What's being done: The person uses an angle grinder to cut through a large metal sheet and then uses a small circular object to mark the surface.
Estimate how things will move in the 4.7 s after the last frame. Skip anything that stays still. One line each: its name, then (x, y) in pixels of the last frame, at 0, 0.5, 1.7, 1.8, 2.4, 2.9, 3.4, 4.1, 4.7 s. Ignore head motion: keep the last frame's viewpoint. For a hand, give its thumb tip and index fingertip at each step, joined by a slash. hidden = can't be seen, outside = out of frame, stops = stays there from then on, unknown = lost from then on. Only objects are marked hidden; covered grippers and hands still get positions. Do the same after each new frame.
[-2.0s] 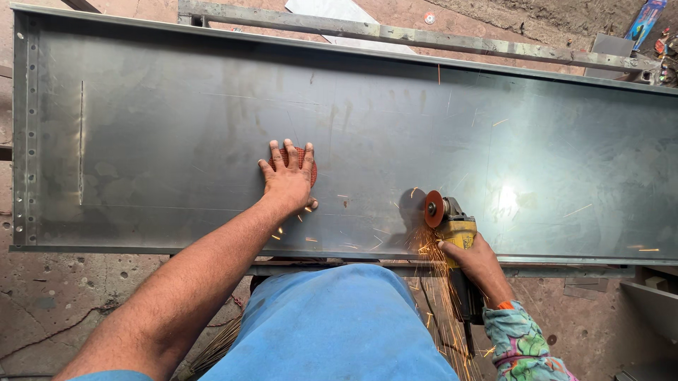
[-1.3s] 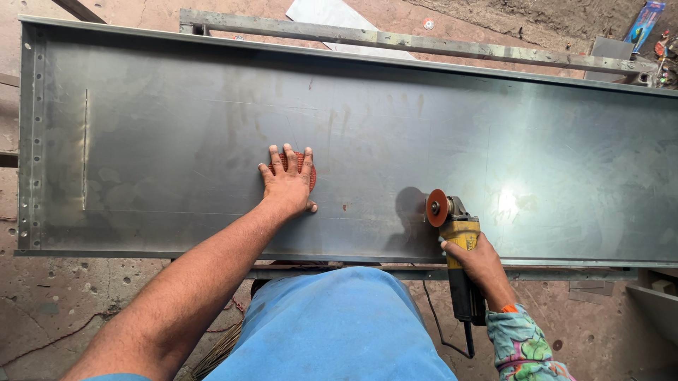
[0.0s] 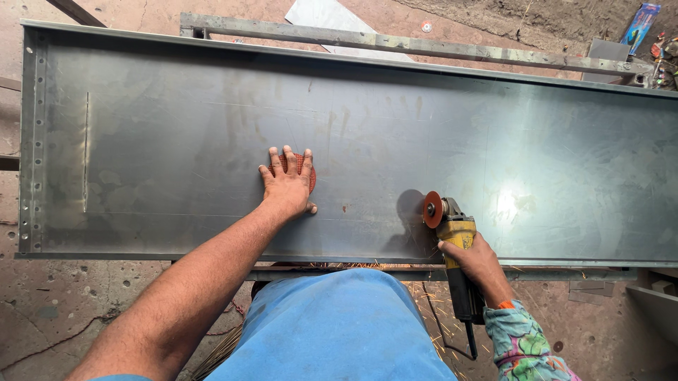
yellow and black angle grinder: (458, 241) (458, 238) (455, 237) (456, 235) (455, 232) (456, 228) (455, 226) (456, 221) (455, 216)
right hand: (443, 245)/(460, 240) (444, 241)/(460, 237) (441, 240)/(456, 234) (441, 238)/(457, 234) (440, 235)/(456, 229) (441, 231)/(458, 225) (442, 229)/(457, 224) (442, 223)/(458, 218) (441, 220)/(457, 215)

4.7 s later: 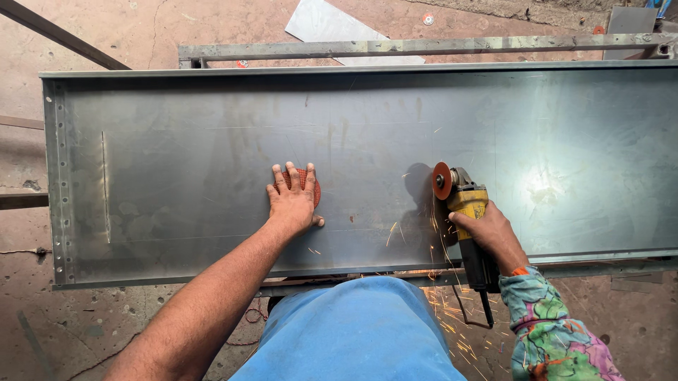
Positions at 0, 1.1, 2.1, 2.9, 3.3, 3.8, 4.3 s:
yellow and black angle grinder: (469, 212) (466, 207) (468, 203) (467, 198) (467, 197) (465, 193) (465, 189)
right hand: (454, 217)/(472, 210) (452, 212)/(472, 206) (452, 207)/(471, 201) (452, 202)/(470, 197) (451, 202)/(471, 197) (450, 198)/(470, 193) (450, 194)/(467, 188)

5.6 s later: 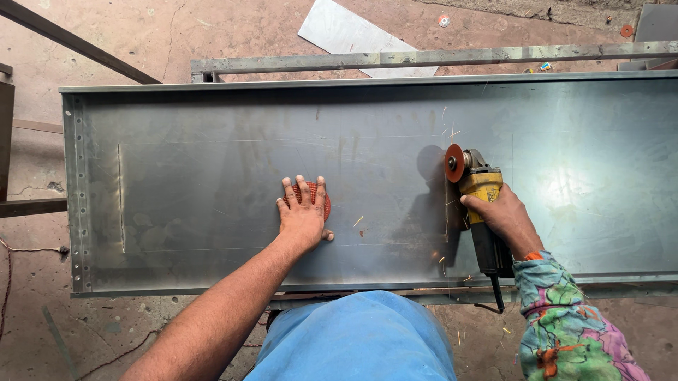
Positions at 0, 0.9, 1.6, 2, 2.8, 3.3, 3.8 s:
yellow and black angle grinder: (482, 194) (482, 189) (482, 186) (483, 180) (484, 178) (484, 179) (540, 245)
right hand: (466, 200)/(485, 194) (466, 195)/(483, 191) (466, 192)/(483, 186) (467, 187)/(486, 183) (468, 183)/(486, 179) (468, 185)/(487, 181) (521, 245)/(536, 239)

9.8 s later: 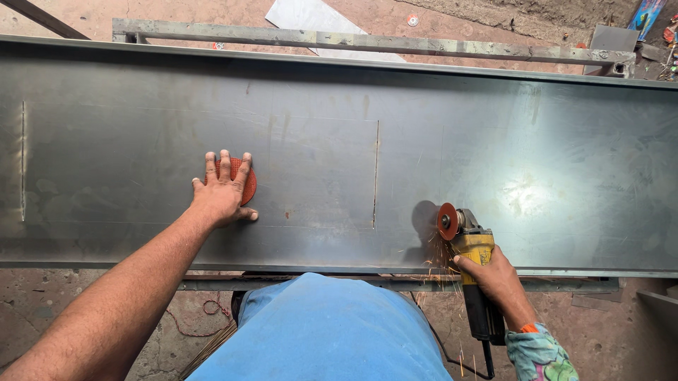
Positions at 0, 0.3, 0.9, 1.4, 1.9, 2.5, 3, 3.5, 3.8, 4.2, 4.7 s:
yellow and black angle grinder: (475, 255) (474, 254) (472, 252) (472, 252) (475, 249) (471, 253) (475, 253) (472, 250) (472, 248) (474, 243) (473, 240)
right hand: (459, 259)/(476, 255) (458, 259)/(476, 254) (457, 257)/(475, 252) (457, 257)/(473, 253) (459, 254)/(477, 250) (456, 256)/(476, 253) (457, 256)/(476, 253) (457, 255)/(475, 251) (456, 253)/(475, 248) (457, 248)/(477, 243) (457, 244)/(476, 239)

